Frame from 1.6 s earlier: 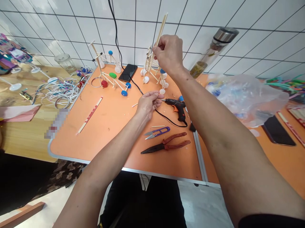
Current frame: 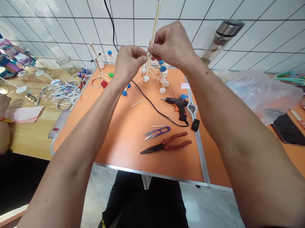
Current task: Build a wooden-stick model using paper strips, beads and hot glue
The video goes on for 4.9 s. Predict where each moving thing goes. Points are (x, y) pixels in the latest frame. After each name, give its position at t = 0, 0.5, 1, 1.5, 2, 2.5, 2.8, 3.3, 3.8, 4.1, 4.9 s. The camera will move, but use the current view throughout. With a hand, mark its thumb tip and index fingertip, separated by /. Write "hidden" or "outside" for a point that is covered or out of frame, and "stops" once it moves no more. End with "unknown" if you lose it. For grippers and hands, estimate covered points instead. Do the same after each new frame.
long wooden stick: (153, 37) (151, 49) (132, 82) (126, 55) (156, 33) (157, 37) (155, 40) (155, 42) (155, 42) (156, 42) (152, 42)
long wooden stick: (154, 38) (152, 49) (151, 84) (136, 126) stops
left hand: (145, 59)/(148, 59) (149, 66)/(146, 67) (137, 74)/(127, 73) (132, 47)/(125, 54) (156, 44)/(152, 47) (148, 47)/(146, 47) (151, 49)/(150, 50) (145, 52)/(148, 52) (146, 52)/(146, 52) (155, 47)/(148, 53) (153, 55)/(150, 52)
right hand: (150, 51)/(151, 55) (149, 60)/(154, 63) (141, 85)/(147, 89) (144, 125)/(140, 128) (147, 43)/(158, 42) (145, 50)/(156, 43) (144, 53)/(156, 41) (145, 56)/(162, 37) (144, 57)/(157, 45) (147, 56)/(160, 37) (144, 54)/(158, 38)

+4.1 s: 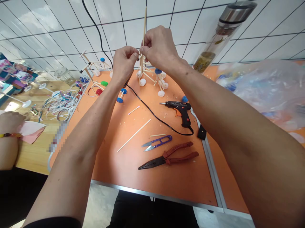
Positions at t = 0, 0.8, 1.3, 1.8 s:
left hand: (145, 49)/(140, 56) (145, 57)/(143, 55) (148, 57)/(140, 57) (149, 49)/(141, 53)

